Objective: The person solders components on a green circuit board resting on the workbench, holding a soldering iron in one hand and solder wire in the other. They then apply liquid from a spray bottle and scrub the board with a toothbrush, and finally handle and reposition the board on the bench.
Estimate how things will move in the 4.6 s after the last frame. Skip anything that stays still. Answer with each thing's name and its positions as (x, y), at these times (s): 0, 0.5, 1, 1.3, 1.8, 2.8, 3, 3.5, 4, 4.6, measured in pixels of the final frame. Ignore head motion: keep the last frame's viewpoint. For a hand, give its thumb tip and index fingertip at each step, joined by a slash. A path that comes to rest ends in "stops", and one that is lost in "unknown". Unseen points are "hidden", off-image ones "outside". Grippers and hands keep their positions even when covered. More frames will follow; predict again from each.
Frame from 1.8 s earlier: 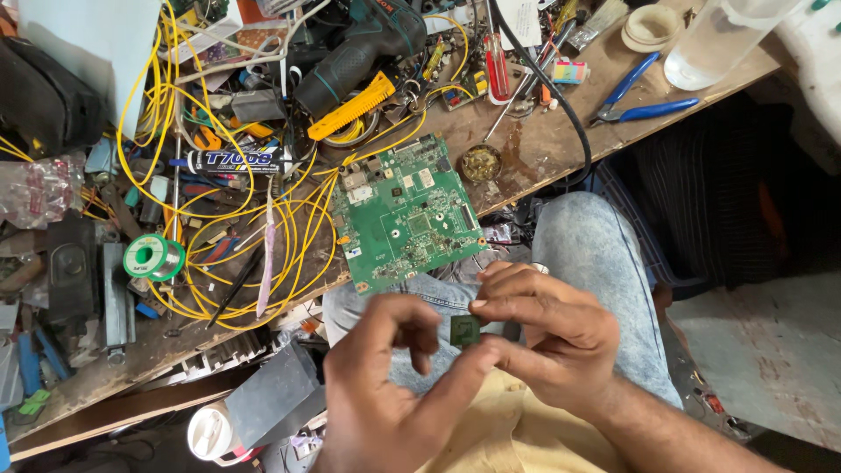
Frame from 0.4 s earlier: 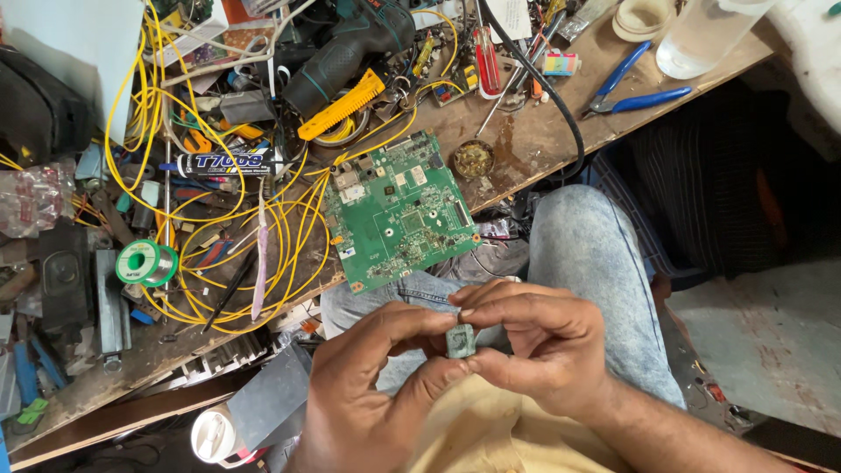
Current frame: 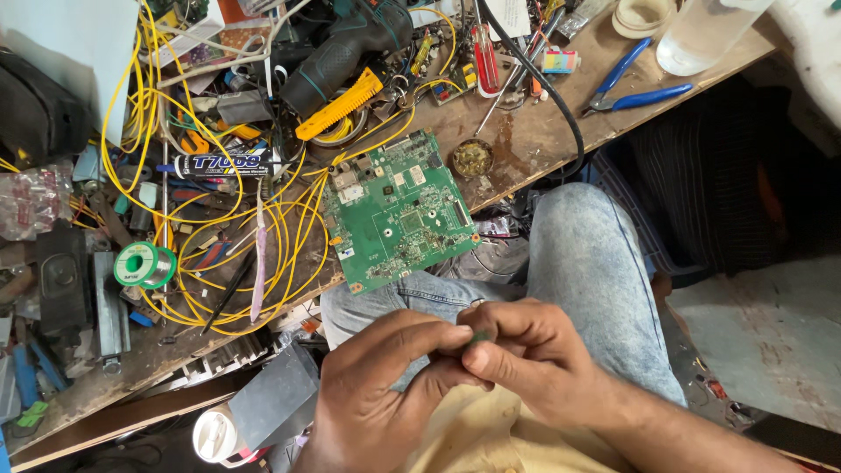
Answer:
larger square dark green chip: (476, 340) (467, 350) (471, 351) (483, 354) (475, 356) (434, 302) (353, 232) hidden hidden (358, 228)
left hand: (470, 366)/(457, 329) (458, 364)/(450, 329) (464, 368)/(450, 331) (472, 369)/(460, 332) (468, 372)/(456, 334) (422, 320)/(418, 290) (353, 246)/(347, 218) (384, 197)/(390, 184) (387, 195)/(376, 189) (449, 283)/(467, 284)
right hand: (474, 353)/(493, 368) (500, 350)/(483, 381) (493, 349)/(489, 362) (510, 322)/(483, 354) (506, 362)/(489, 341) (507, 318)/(497, 300) (540, 282)/(528, 313) (513, 309)/(506, 307) (505, 311)/(498, 306) (473, 305)/(473, 270)

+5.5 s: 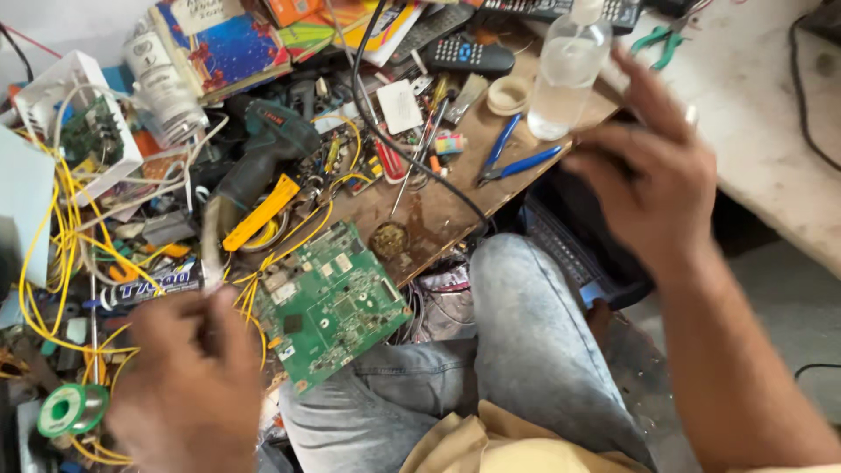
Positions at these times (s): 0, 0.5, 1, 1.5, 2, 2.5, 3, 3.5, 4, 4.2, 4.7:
tiny square dark chip: hidden hidden hidden hidden hidden hidden hidden hidden hidden (485, 293) (441, 377)
pink and white toothbrush: (212, 273) (537, 16) (527, 28) (531, 20) (532, 27) (534, 27) (530, 25) (532, 26) (480, 98) (437, 263) (382, 342)
left hand: (228, 295)/(203, 307) (533, 26)/(536, 7) (524, 37)/(527, 23) (526, 38)/(531, 16) (525, 42)/(533, 22) (526, 45)/(534, 23) (523, 38)/(533, 15) (523, 42)/(532, 22) (487, 140)/(489, 154) (464, 297)/(469, 301) (424, 387)/(428, 381)
right hand: (564, 162)/(578, 137) (567, 85)/(568, 58) (574, 80)/(584, 71) (592, 75)/(594, 63) (591, 71)/(597, 63) (602, 71)/(604, 66) (607, 72)/(608, 66) (601, 69)/(609, 56) (565, 181)/(576, 166) (505, 303)/(504, 276) (445, 399)/(433, 364)

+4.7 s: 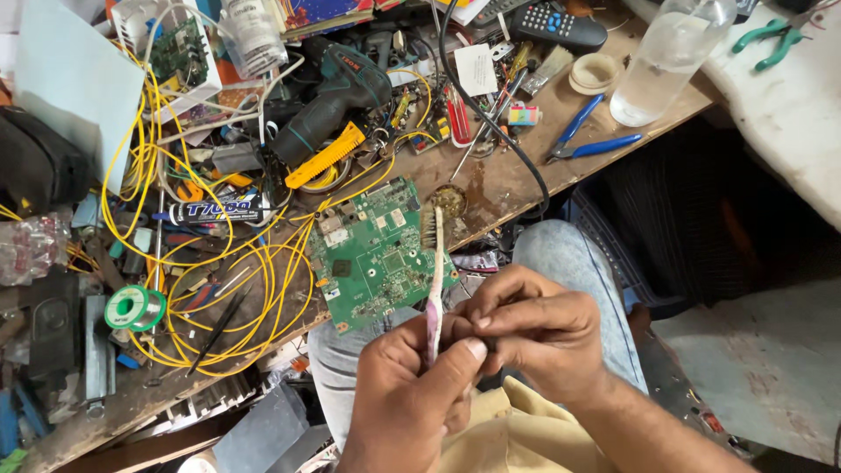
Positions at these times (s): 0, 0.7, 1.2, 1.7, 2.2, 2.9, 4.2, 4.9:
tiny square dark chip: (488, 344) hidden hidden hidden hidden hidden (466, 392) hidden
pink and white toothbrush: (435, 300) (468, 348) (467, 353) (439, 327) (351, 355) (323, 360) (398, 380) (429, 400)
left hand: (472, 350)/(475, 345) (446, 370)/(440, 327) (445, 363)/(445, 322) (415, 355)/(407, 316) (365, 365)/(369, 355) (357, 384)/(361, 373) (447, 396)/(454, 403) (405, 414)/(396, 372)
right hand: (495, 364)/(487, 328) (534, 326)/(521, 311) (530, 340)/(515, 320) (489, 313)/(465, 329) (494, 299)/(477, 337) (456, 341)/(448, 332) (467, 417)/(457, 375) (501, 396)/(482, 376)

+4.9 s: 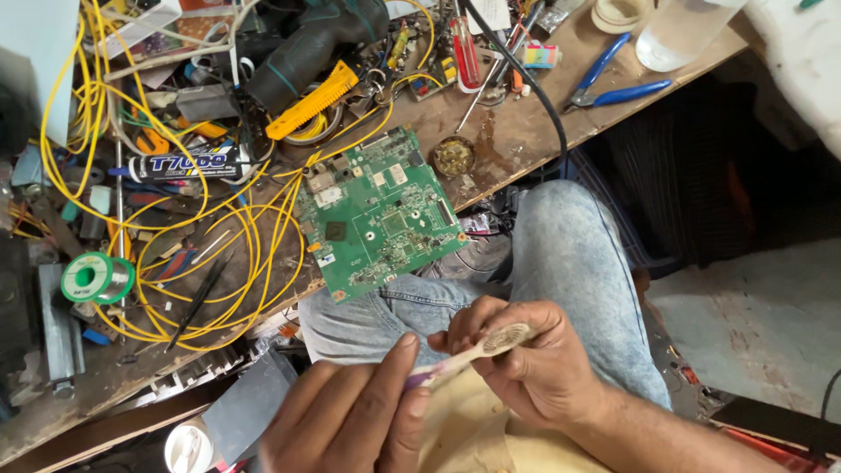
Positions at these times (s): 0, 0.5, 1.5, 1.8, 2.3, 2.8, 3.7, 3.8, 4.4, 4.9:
pink and white toothbrush: (438, 372) (448, 374) (469, 375) (471, 372) (450, 372) (459, 374) (466, 387) (467, 389) (447, 411) (424, 406)
left hand: (412, 388)/(401, 343) (429, 389)/(416, 339) (438, 391)/(424, 342) (437, 396)/(423, 349) (436, 385)/(423, 340) (441, 391)/(426, 343) (466, 404)/(470, 363) (467, 406)/(471, 366) (462, 420)/(459, 372) (454, 410)/(451, 371)
right hand: (515, 366)/(495, 345) (506, 348)/(496, 329) (531, 362)/(516, 336) (521, 365)/(505, 338) (532, 363)/(519, 340) (526, 366)/(509, 341) (497, 394)/(471, 375) (493, 396)/(469, 379) (491, 390)/(455, 387) (509, 381)/(474, 377)

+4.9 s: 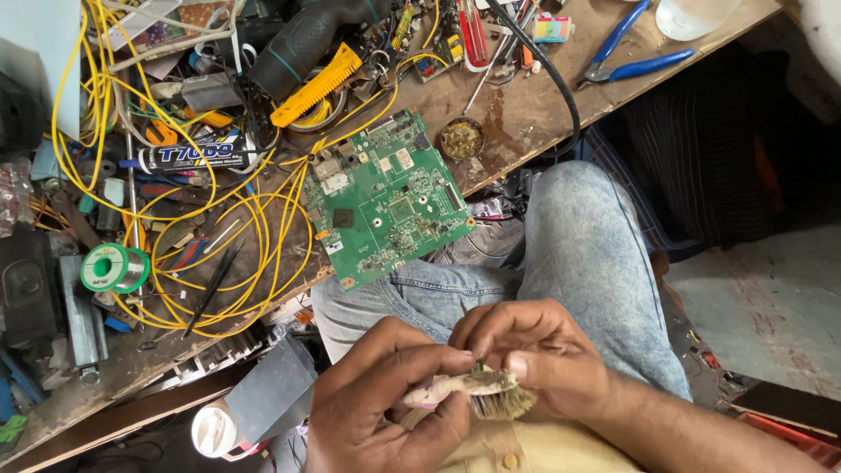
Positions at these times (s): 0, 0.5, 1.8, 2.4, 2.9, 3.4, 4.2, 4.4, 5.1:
pink and white toothbrush: (434, 392) (429, 393) (403, 388) (314, 220) (287, 213) (197, 232) (218, 236) stops
left hand: (464, 395)/(460, 357) (458, 391)/(459, 360) (458, 391)/(454, 361) (334, 228)/(328, 219) (299, 221)/(295, 223) (188, 257)/(174, 232) (491, 366)/(478, 317) (499, 368)/(493, 318) (487, 324)/(467, 272)
right hand: (519, 367)/(484, 363) (491, 375)/(475, 373) (491, 355)/(463, 376) (487, 348)/(477, 340) (492, 338)/(477, 324) (489, 326)/(467, 302) (529, 279)/(541, 308) (541, 290)/(567, 315) (568, 322)/(527, 285)

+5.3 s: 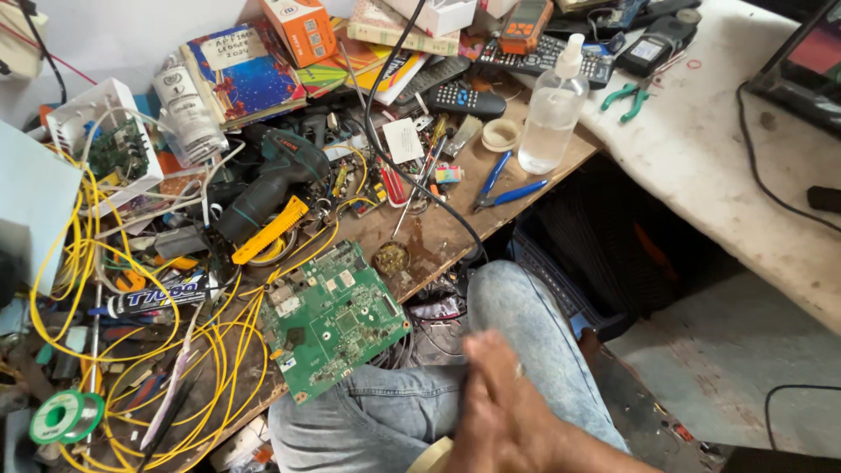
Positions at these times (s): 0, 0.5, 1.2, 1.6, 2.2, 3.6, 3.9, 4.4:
left hand: (510, 405)/(497, 357) (454, 415)/(427, 358) (352, 408)/(335, 389) outside outside/(335, 434) (294, 356)/(278, 309) (297, 352)/(290, 316) (290, 350)/(288, 317)
right hand: (483, 382)/(485, 331) (521, 349)/(520, 312) (491, 323)/(526, 326) (496, 361)/(495, 321) outside (454, 463)/(437, 450) (455, 464)/(438, 451) (444, 470)/(432, 459)

